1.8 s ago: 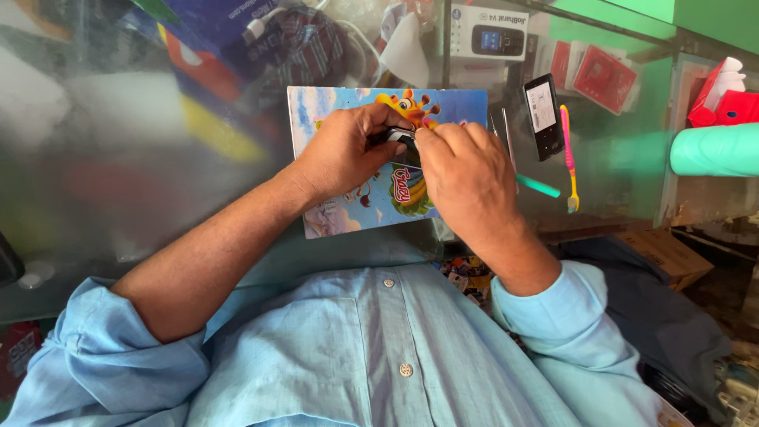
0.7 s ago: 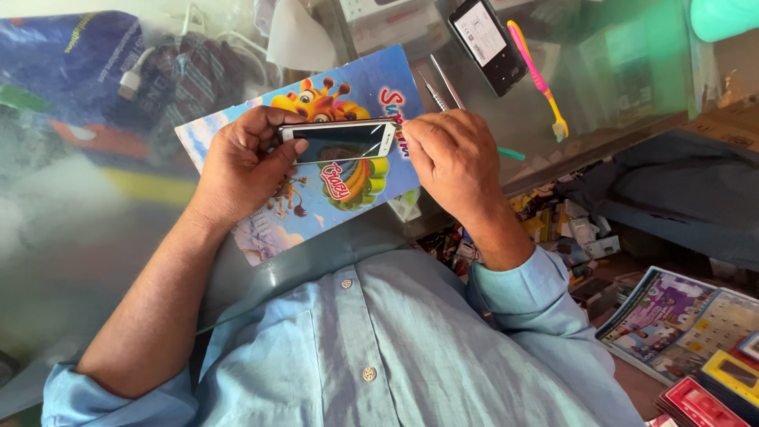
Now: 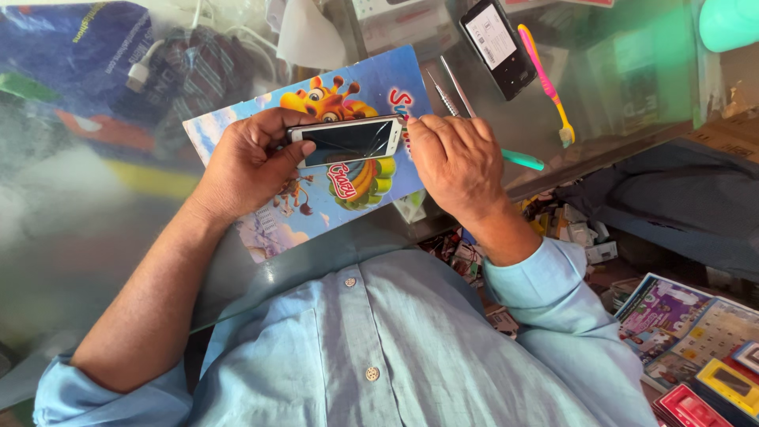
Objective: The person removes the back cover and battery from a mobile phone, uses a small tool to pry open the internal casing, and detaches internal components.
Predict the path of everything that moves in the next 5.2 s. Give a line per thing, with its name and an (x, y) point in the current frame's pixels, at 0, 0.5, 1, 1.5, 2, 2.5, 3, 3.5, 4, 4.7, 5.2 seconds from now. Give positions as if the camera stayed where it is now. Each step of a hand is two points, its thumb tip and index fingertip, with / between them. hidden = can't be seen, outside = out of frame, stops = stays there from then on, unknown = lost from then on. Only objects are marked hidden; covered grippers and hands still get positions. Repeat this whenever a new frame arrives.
white-fronted smartphone: (345, 141) (345, 141) (347, 138) (368, 136) (379, 140) (388, 138) (395, 141) (378, 132) (356, 126) (314, 125) (311, 136)
green-handled pry tool: (508, 155) (513, 126) (531, 111) (537, 127) (532, 126) (526, 128) (500, 146) (521, 174) (539, 157) (532, 110) (537, 104)
left hand: (311, 149)/(318, 124) (312, 160)/(314, 141) (310, 157)/(317, 133) (339, 150)/(354, 133) (365, 163)/(381, 148) (376, 163)/(392, 144) (377, 162)/(394, 146) (355, 133)/(358, 125) (348, 128)/(340, 110) (327, 138)/(309, 106) (321, 149)/(303, 112)
right hand: (414, 131)/(414, 121) (413, 122)/(409, 110) (412, 121)/(429, 124) (418, 139)/(428, 136) (416, 144)/(422, 143) (418, 142)/(421, 140) (404, 152)/(410, 141) (407, 148)/(412, 145) (402, 138)/(422, 141) (358, 127)/(374, 126) (360, 141)/(375, 142)

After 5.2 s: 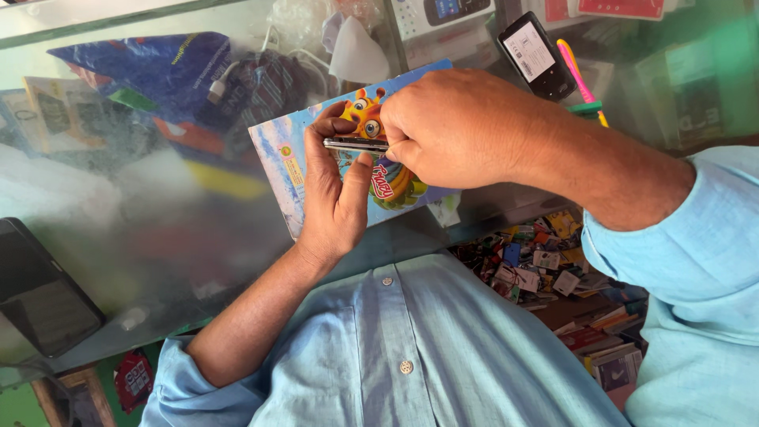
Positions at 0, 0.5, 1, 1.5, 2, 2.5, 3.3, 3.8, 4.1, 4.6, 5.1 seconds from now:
white-fronted smartphone: (356, 146) (351, 147) (348, 149) (349, 155) (348, 159) (350, 158) (361, 142) (364, 136) (369, 137) stops
green-handled pry tool: (576, 109) (570, 108) (567, 129) (507, 184) (483, 197) (385, 173) (504, 188) (389, 136) (392, 140) hidden hidden
left hand: (364, 158)/(349, 125) (355, 160)/(346, 122) (333, 153)/(333, 98) (330, 154)/(334, 91) (330, 157)/(330, 90) (330, 166)/(330, 94) (340, 125)/(347, 72) (342, 113)/(350, 69) (345, 118)/(354, 69) (350, 122)/(356, 74) (350, 123)/(356, 76)
right hand: (400, 149)/(414, 150) (395, 155)/(406, 153) (396, 149)/(405, 143) (401, 180)/(402, 171) (381, 184)/(383, 172) (382, 182)/(390, 184) (400, 151)/(405, 147) (394, 146)/(402, 142) (393, 150)/(402, 145) (398, 142)/(407, 136) (393, 145)/(403, 137)

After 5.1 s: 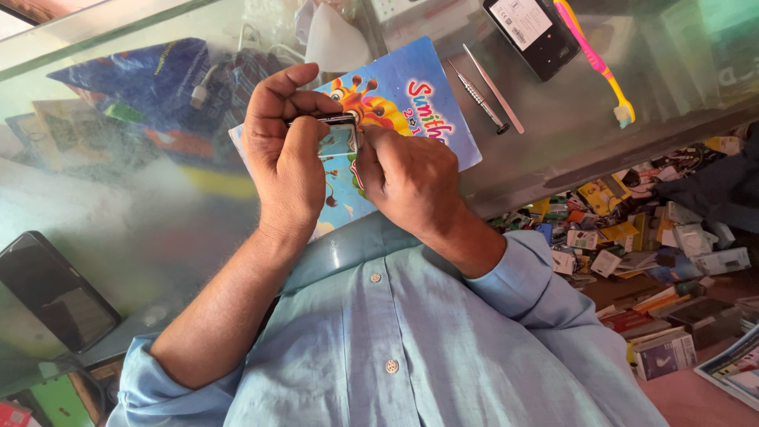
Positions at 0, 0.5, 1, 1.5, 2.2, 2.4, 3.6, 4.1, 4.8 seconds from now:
white-fronted smartphone: (336, 132) (336, 135) (333, 136) (329, 138) (315, 133) (316, 130) (295, 140) (300, 138) (306, 128)
green-handled pry tool: hidden hidden hidden hidden hidden (440, 173) hidden (329, 139) (361, 120)
left hand: (312, 123)/(310, 73) (313, 132)/(312, 86) (310, 137)/(312, 90) (307, 139)/(314, 95) (297, 135)/(291, 90) (291, 126)/(285, 78) (294, 145)/(281, 89) (285, 140)/(277, 90) (267, 122)/(256, 81)
right hand: (359, 142)/(367, 133) (367, 145)/(370, 136) (367, 143)/(367, 136) (368, 151)/(364, 135) (346, 140)/(347, 132) (332, 139)/(337, 129) (328, 157)/(334, 147) (334, 145)/(338, 133) (365, 128)/(358, 112)

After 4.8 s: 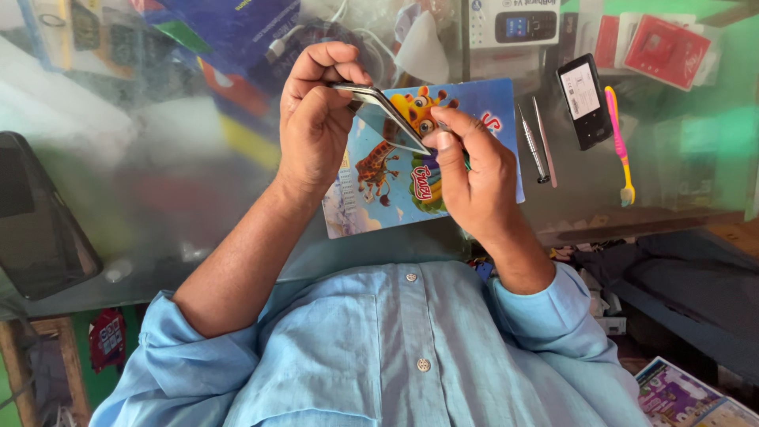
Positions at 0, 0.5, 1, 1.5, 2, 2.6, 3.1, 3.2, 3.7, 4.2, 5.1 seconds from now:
white-fronted smartphone: (382, 114) (374, 111) (376, 118) (395, 134) (366, 133) (342, 108) (334, 106) stops
green-handled pry tool: (440, 126) (475, 125) (512, 125) (554, 125) (521, 116) (480, 151) (458, 162) (456, 164) (459, 168) (485, 154) (478, 137)
left hand: (339, 94)/(349, 52) (343, 100)/(347, 59) (366, 126)/(372, 95) (391, 149)/(386, 84) (344, 129)/(356, 93) (299, 100)/(310, 94) (292, 99)/(304, 96) (291, 101)/(300, 98) (291, 104)/(296, 99) stops
right hand: (441, 134)/(439, 118) (411, 132)/(415, 123) (415, 139)/(419, 127) (438, 151)/(446, 142) (413, 151)/(411, 146) (378, 126)/(382, 113) (366, 116)/(370, 112) (364, 113)/(370, 111) (360, 114)/(365, 110) (368, 114)/(378, 117) (373, 120)/(378, 115)

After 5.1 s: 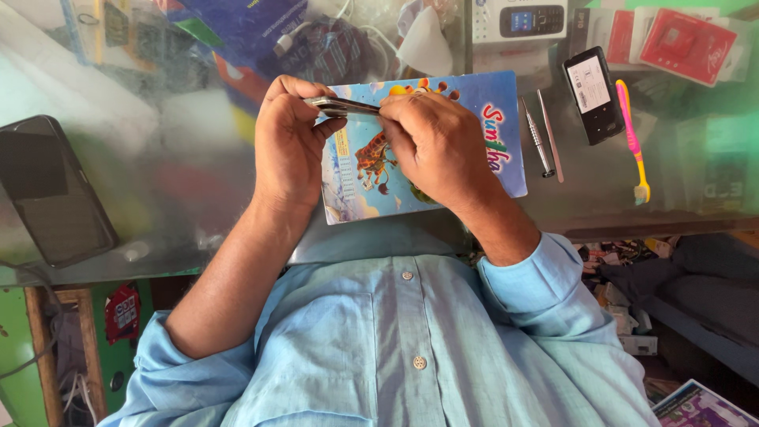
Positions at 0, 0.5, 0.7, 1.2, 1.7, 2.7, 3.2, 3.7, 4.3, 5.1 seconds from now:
white-fronted smartphone: (344, 107) (346, 120) (347, 114) (357, 93) (341, 85) (347, 90) (353, 87) (361, 92) (357, 104) (357, 105)
green-handled pry tool: (491, 139) (514, 99) (515, 95) (522, 107) (481, 168) (469, 168) (485, 168) (511, 157) (496, 162) (485, 148)
left hand: (305, 107)/(310, 94) (321, 121)/(321, 90) (340, 116)/(336, 78) (354, 102)/(344, 75) (321, 70)/(313, 60) (328, 75)/(321, 71) (335, 78)/(327, 72) (348, 94)/(339, 68) (338, 106)/(335, 60) (357, 119)/(336, 39)
right hand: (384, 119)/(389, 114) (397, 130)/(398, 122) (395, 128)/(395, 120) (392, 110)/(398, 99) (388, 111)/(392, 106) (388, 102)/(391, 98) (394, 102)/(401, 107) (404, 111)/(410, 111) (392, 124)/(395, 117) (396, 138)/(394, 128)

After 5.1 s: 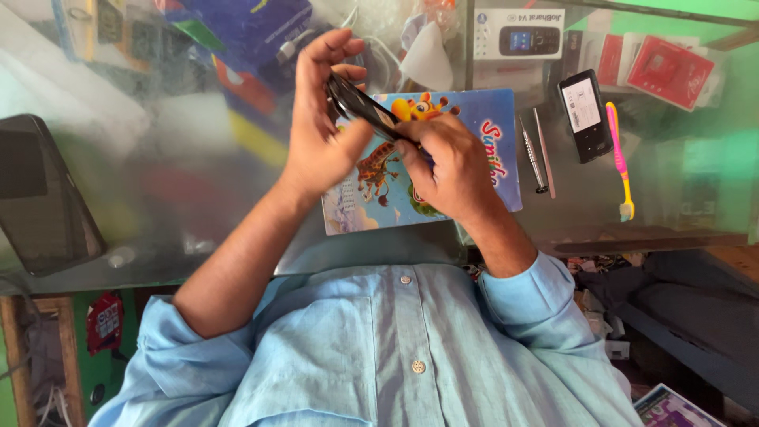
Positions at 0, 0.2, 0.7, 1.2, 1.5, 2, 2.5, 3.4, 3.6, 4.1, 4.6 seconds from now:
white-fronted smartphone: (364, 109) (395, 119) (427, 116) (397, 102) (400, 102) (409, 104) (402, 80) (390, 90) (386, 90) (389, 88) (465, 132)
green-handled pry tool: (488, 156) (485, 153) (480, 144) (477, 136) (547, 190) (541, 202) (607, 150) (453, 131) (452, 132) (451, 135) (501, 130)
left hand: (363, 123)/(347, 43) (404, 151)/(391, 55) (437, 145)/(426, 46) (371, 85)/(382, 41) (377, 86)/(385, 43) (389, 96)/(397, 52) (404, 81)/(380, 30) (376, 68)/(366, 35) (373, 62)/(362, 30) (361, 73)/(367, 34) (431, 123)/(428, 80)
right hand: (400, 143)/(400, 133) (427, 168)/(418, 139) (468, 154)/(482, 120) (476, 143)/(482, 137) (450, 140)/(458, 134) (444, 143)/(456, 143) (447, 124)/(460, 120) (453, 141)/(460, 136) (436, 131)/(443, 111) (440, 130)/(440, 104) (498, 138)/(503, 126)

